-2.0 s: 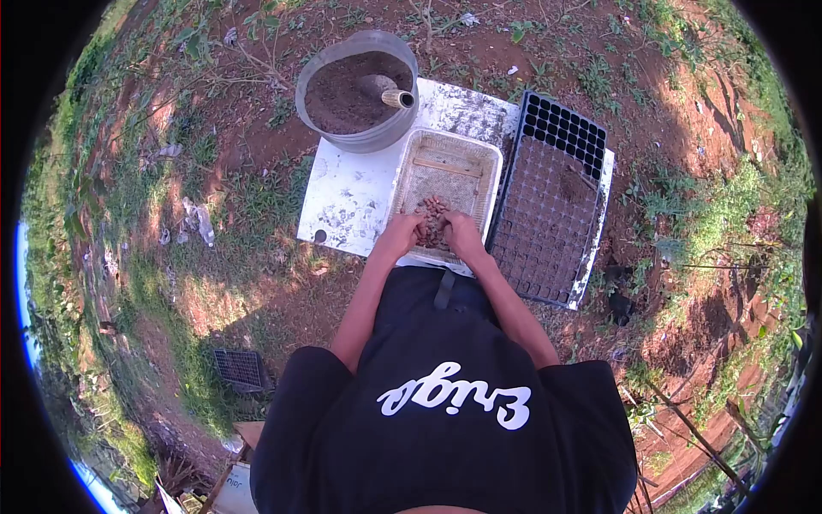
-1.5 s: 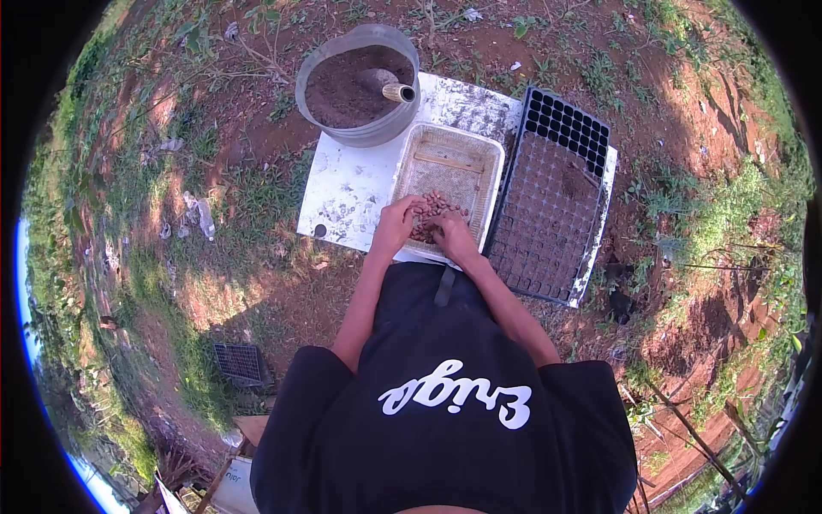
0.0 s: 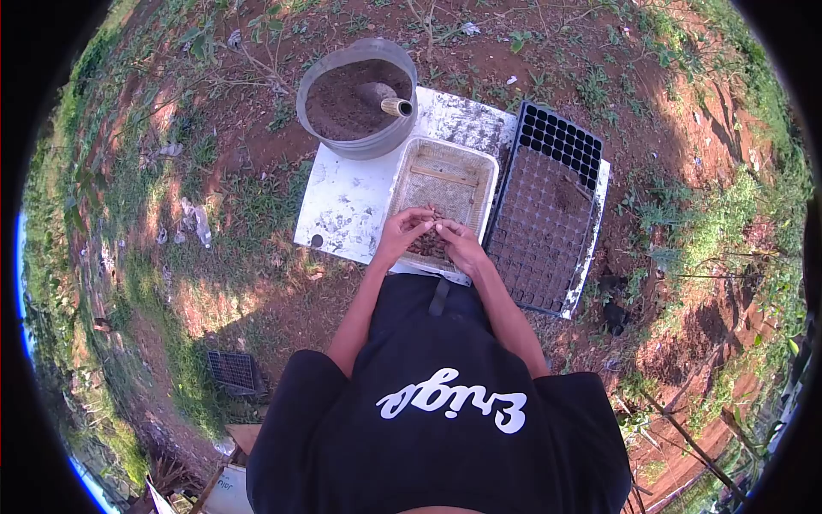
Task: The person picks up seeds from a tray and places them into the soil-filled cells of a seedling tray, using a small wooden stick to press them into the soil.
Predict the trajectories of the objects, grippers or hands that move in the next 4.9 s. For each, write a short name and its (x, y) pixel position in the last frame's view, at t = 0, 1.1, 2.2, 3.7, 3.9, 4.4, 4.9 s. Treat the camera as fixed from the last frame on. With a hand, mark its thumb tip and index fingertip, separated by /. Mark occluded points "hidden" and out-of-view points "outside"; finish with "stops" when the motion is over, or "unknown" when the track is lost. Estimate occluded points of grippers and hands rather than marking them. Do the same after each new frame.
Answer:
small pinkish seed: (435, 222) (436, 226) (442, 223) (481, 235) (493, 237) (513, 240) (541, 232)
left hand: (429, 223)/(431, 212) (432, 225)/(431, 227) (436, 225)/(435, 223) (478, 233)/(478, 233) (491, 235)/(491, 238) (510, 235)/(508, 240) (537, 230)/(536, 228)
right hand: (437, 226)/(433, 224) (436, 232)/(436, 223) (447, 229)/(445, 224) (481, 239)/(485, 232) (494, 243)/(498, 240) (518, 245)/(518, 242) (545, 233)/(542, 230)

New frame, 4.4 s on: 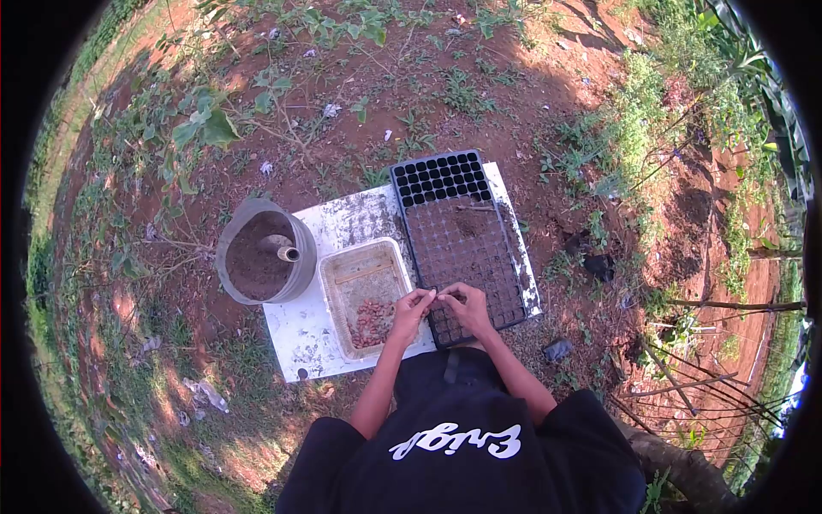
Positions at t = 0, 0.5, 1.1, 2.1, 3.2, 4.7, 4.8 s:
small pinkish seed: (437, 294) (455, 273) (478, 260) (475, 227) hidden hidden hidden
left hand: (432, 293)/(435, 296) (450, 275)/(449, 273) (474, 259)/(473, 262) (472, 227)/(469, 227) unknown
right hand: (442, 297)/(442, 293) (458, 274)/(456, 271) (483, 262)/(481, 258) (476, 226)/(478, 227) (477, 196)/(478, 197) (481, 210)/(480, 205) (476, 216)/(477, 210)

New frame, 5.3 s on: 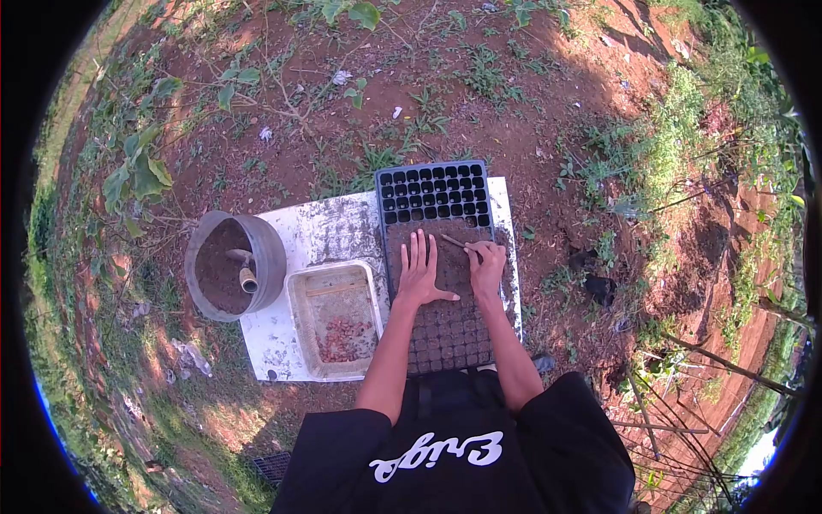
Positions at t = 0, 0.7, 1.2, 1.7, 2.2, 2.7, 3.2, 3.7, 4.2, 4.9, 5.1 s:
small wooden stick: (459, 244) (464, 232) (464, 228) (462, 218) (480, 229) (474, 233) (460, 234) (480, 227) (471, 234) (487, 222) (476, 218)
right hand: (470, 249)/(470, 245) (477, 237)/(477, 233) (477, 231)/(477, 227) (475, 217)/(474, 213) (486, 240)/(486, 236) (479, 245)/(481, 243) (465, 247)/(468, 245) (483, 240)/(485, 236) (477, 246)/(480, 242) (493, 232)/(495, 229) (488, 225)/(488, 222)

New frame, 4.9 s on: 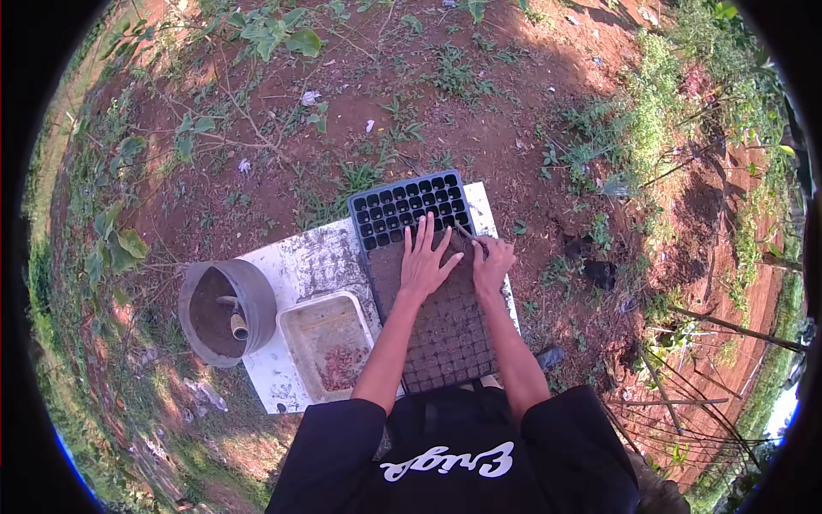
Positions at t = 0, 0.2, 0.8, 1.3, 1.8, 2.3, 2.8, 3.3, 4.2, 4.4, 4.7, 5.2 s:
small wooden stick: (467, 234) (456, 231) (461, 239) (464, 239) (446, 254) (459, 254) (436, 279) (429, 281) (422, 268) (438, 255) (431, 255) (453, 280)
left hand: (458, 255)/(443, 222) (453, 254)/(432, 222) (449, 255)/(442, 228) (438, 274)/(424, 246) unknown
right hand: (476, 243)/(478, 239) (469, 236)/(469, 233) (479, 247)/(477, 243) (476, 246)/(475, 243) (462, 253)/(459, 250) (473, 260)/(473, 256) (447, 288)/(447, 284) (441, 289)/(441, 285) (435, 277)/(437, 275) (441, 269)/(445, 267) (435, 268)/(440, 266) (467, 283)/(466, 278)

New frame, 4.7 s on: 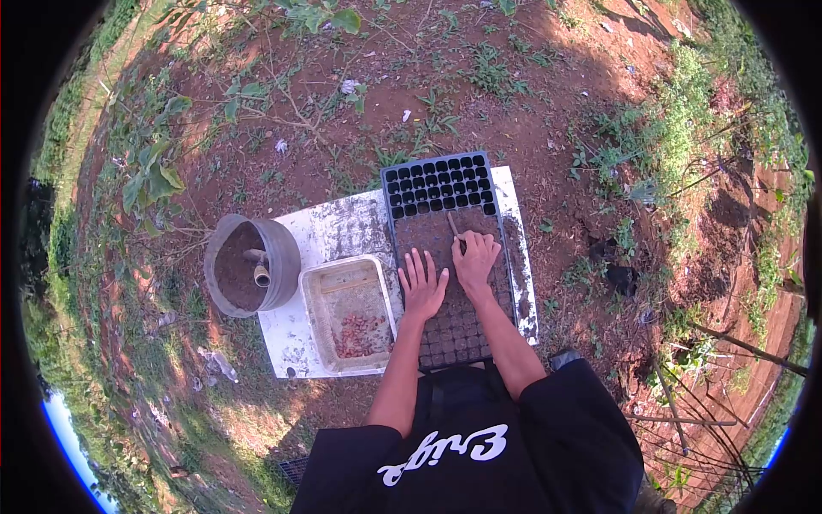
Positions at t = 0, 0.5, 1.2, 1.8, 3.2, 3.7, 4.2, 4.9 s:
small wooden stick: (455, 227) (475, 253) (478, 237) (496, 217) (483, 220) (493, 202) (482, 225) (496, 245)
right hand: (458, 240)/(463, 238) (487, 257)/(487, 252) (497, 238)/(493, 234) (502, 229)/(503, 225) (490, 230)/(493, 227) (502, 212)/(506, 209) (492, 231)/(493, 227) (494, 255)/(498, 253)

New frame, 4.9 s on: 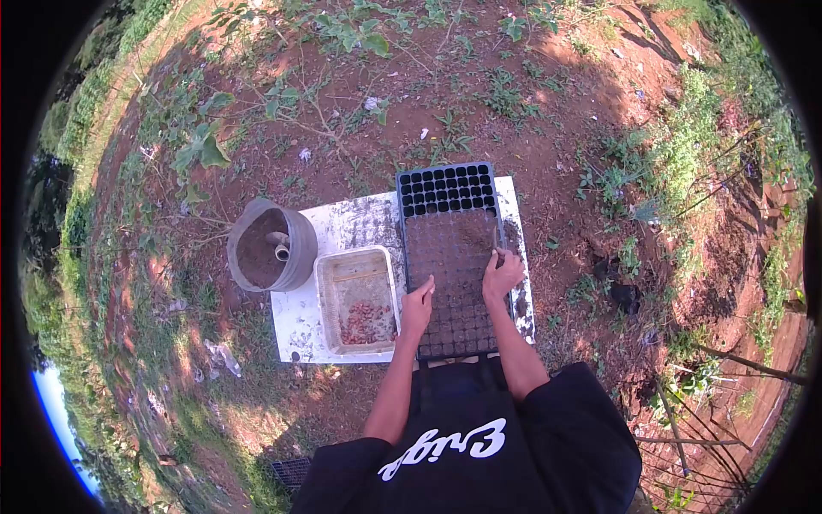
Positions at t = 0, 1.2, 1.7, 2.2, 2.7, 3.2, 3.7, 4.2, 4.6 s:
small wooden stick: (496, 243) (470, 265) stops
left hand: (430, 287)/(430, 274) (359, 325)/(357, 306) (360, 326)/(357, 317) (360, 322)/(357, 315) (364, 324)/(362, 324) (358, 325)/(357, 314) stops
right hand: (493, 252)/(497, 251) (380, 308)/(375, 301) (379, 308)/(376, 305) (377, 305)/(376, 299) (387, 295)/(389, 293) (357, 321)/(361, 316) (355, 325)/(357, 320) (359, 324)/(364, 320) (363, 319)/(367, 324)

